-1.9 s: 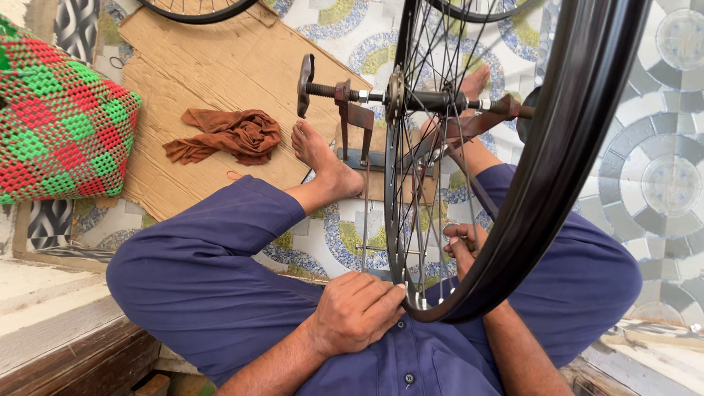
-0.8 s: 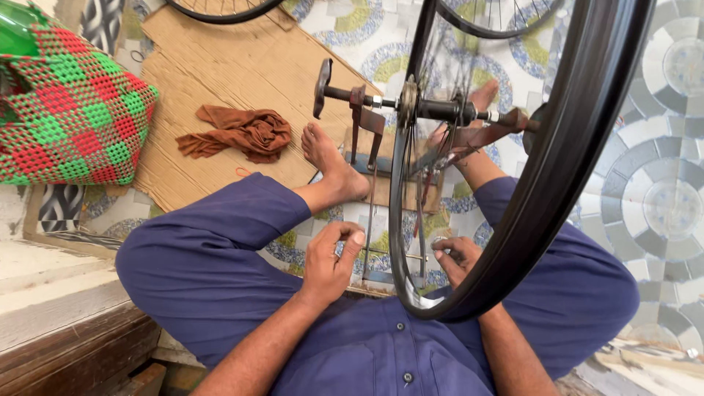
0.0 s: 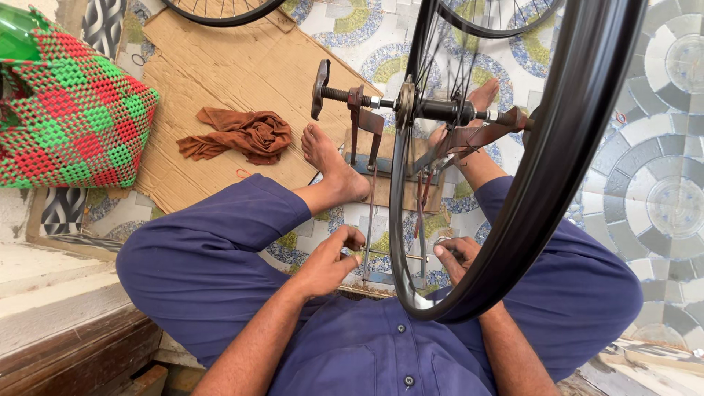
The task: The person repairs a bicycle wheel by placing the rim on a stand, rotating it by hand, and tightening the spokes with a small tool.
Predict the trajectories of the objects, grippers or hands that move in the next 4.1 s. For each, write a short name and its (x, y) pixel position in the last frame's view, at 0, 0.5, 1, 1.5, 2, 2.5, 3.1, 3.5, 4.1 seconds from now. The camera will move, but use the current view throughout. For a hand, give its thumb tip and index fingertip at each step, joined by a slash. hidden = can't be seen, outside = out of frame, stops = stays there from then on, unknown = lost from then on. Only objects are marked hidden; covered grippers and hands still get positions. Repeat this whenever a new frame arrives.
black spoked bicycle wheel: (439, 110) (440, 109) (439, 109) (437, 110) (434, 107) (448, 105) (451, 98) stops
small round metal spoke wrench: (443, 244) (443, 245) (443, 245) (442, 247) (443, 242) (429, 239) (427, 239) (419, 242) (418, 242)
left hand: (363, 251)/(357, 242) (363, 244)/(356, 246) (383, 277)/(371, 255) (398, 307)/(398, 284) (396, 306)/(393, 283) (409, 215)/(415, 207) (420, 221)/(419, 214) (422, 243)/(419, 223) (417, 231)/(419, 221)
right hand: (437, 248)/(441, 247) (436, 249)/(441, 247) (435, 250)/(439, 246) (433, 252)/(438, 249) (438, 250)/(440, 245) (425, 248)/(430, 229) stops

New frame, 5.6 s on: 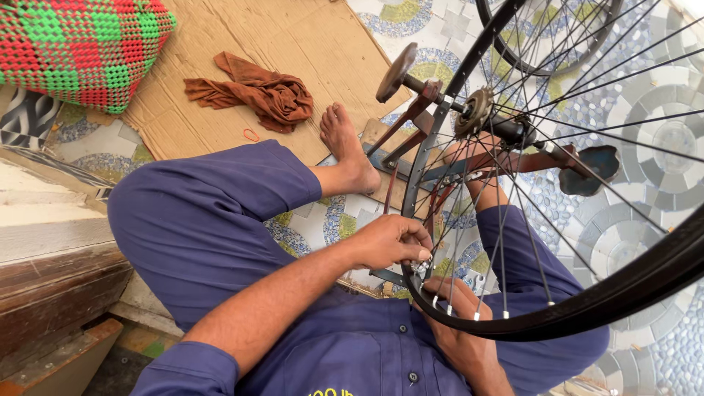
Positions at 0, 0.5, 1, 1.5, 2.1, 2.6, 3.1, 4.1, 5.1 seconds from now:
black spoked bicycle wheel: (506, 129) (504, 123) (498, 122) (503, 126) (497, 123) (499, 136) (476, 132) (489, 133) (484, 133)
small round metal spoke wrench: (424, 260) (418, 233) (423, 252) (425, 264) (419, 259) (439, 294) (416, 254) (456, 246) (435, 260)
left hand: (427, 258)/(428, 250) (420, 235)/(414, 225) (427, 255)/(422, 242) (427, 279)/(431, 263) (432, 267)/(425, 246) (428, 295)/(456, 278) (415, 265)/(416, 237) (395, 309)/(403, 287) (398, 308)/(404, 287)
right hand: (417, 302)/(429, 285) (431, 313)/(438, 295) (440, 322)/(450, 303) (448, 333)/(460, 312) (439, 330)/(450, 308) (479, 343)/(489, 318) (423, 255)/(427, 239) (452, 250)/(461, 236) (440, 258)/(434, 248)

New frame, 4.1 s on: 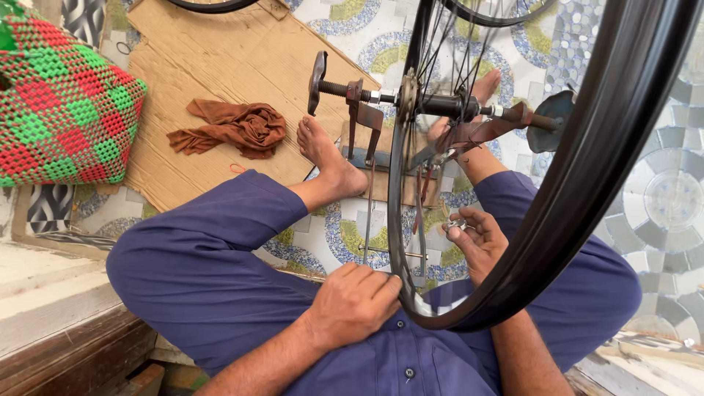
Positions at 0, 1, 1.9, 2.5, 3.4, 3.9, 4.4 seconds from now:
small round metal spoke wrench: (456, 224) (443, 243) (442, 248) (434, 252) (433, 254) (440, 260) (434, 250)
left hand: (394, 305)/(394, 282) (397, 304)/(396, 283) (379, 291)/(388, 269) (380, 293)/(377, 279) (393, 300)/(389, 277) (457, 210)/(467, 129) (347, 234)/(353, 242)
right hand: (452, 230)/(460, 213) (445, 240)/(440, 231) (440, 245)/(436, 235) (436, 249)/(429, 243) (431, 251)/(425, 245) (431, 249)/(426, 241) (433, 247)/(429, 239)

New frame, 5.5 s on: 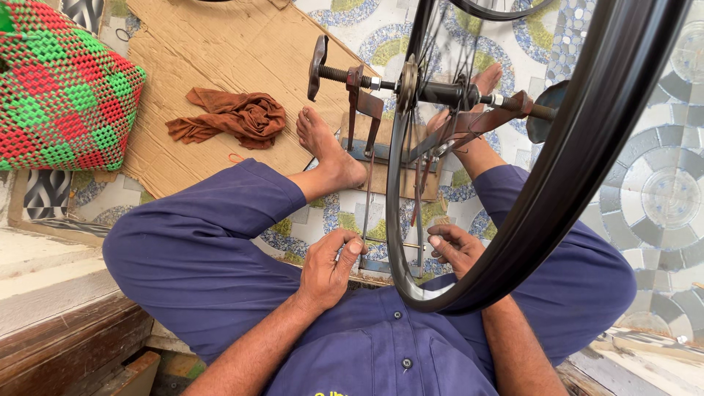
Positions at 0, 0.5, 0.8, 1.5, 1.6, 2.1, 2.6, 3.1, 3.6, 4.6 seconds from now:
small round metal spoke wrench: (435, 243) (435, 243) (434, 242) (435, 241) (434, 239) (435, 238) (436, 236) (448, 232) (421, 241) (410, 240)
left hand: (359, 242)/(359, 246) (393, 288)/(395, 268) (391, 287)/(394, 268) (396, 296)/(396, 274) (396, 295)/(396, 273) (389, 277)/(392, 257) (393, 287)/(395, 266) (396, 298)/(392, 268) (413, 226)/(403, 181) (406, 228)/(399, 187)
right hand: (433, 239)/(430, 232) (433, 240)/(430, 232) (433, 239)/(430, 231) (432, 239)/(429, 231) (433, 240)/(431, 231) (434, 238)/(429, 230) (433, 236)/(431, 229) (450, 233)/(452, 217) (418, 251)/(421, 226) (406, 247)/(409, 235)

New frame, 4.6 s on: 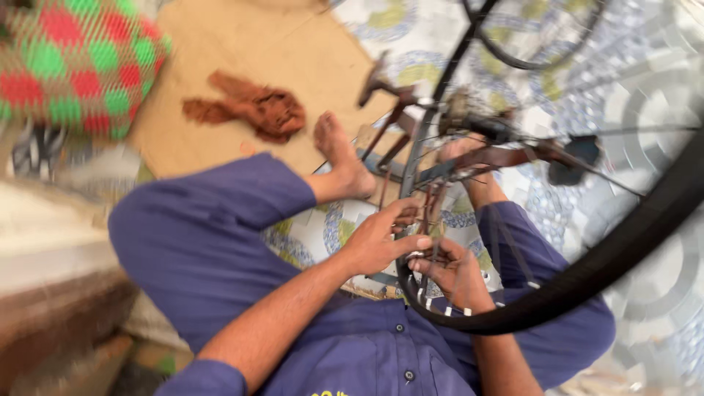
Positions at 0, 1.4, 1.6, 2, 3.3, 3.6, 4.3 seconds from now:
black spoked bicycle wheel: (487, 126) (496, 127) (502, 119) (504, 116) (502, 115) (501, 121) (499, 122)
small round metal spoke wrench: (418, 255) (421, 246) (422, 250) (423, 251) (428, 251) (433, 251) (423, 237)
left hand: (424, 242)/(419, 202) (428, 225)/(427, 209) (428, 232)/(434, 216) (426, 236)/(430, 228) (432, 265)/(427, 245) (435, 251)/(425, 231) (423, 240)/(422, 227)
right hand: (414, 261)/(417, 249) (427, 250)/(424, 237) (429, 246)/(429, 234) (431, 252)/(430, 240) (429, 296)/(439, 283) (432, 290)/(434, 282) (437, 310)/(443, 296)

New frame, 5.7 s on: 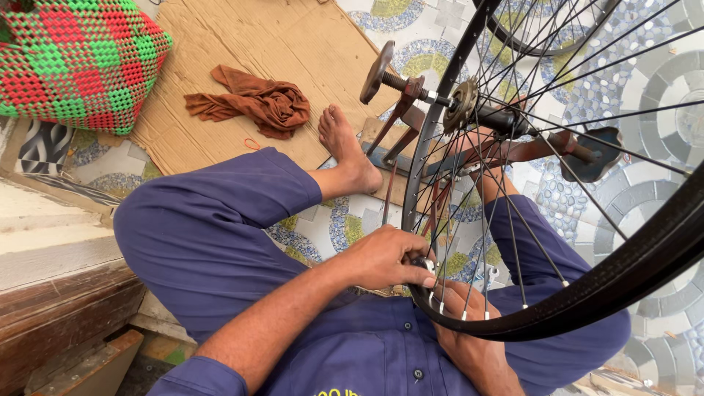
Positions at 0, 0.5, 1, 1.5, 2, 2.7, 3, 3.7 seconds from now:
black spoked bicycle wheel: (494, 119) (493, 124) (510, 122) (510, 114) (479, 113) (478, 114) (483, 110) (586, 160)
small round metal spoke wrench: (427, 266) (420, 260) (422, 254) (455, 230) (453, 229) (456, 236) (525, 289) outside
left hand: (426, 284)/(424, 262) (427, 266)/(415, 254) (484, 203)/(481, 161) (449, 283)/(457, 253) (386, 223)/(379, 218) (386, 228)/(380, 222) (381, 225)/(382, 220) (481, 312)/(447, 215)
right hand: (430, 306)/(434, 288) (434, 290)/(438, 273) (416, 266)/(420, 256) (454, 237)/(457, 226) (452, 233)/(455, 225) (454, 238)/(461, 228) (521, 296)/(541, 286) outside/(486, 387)

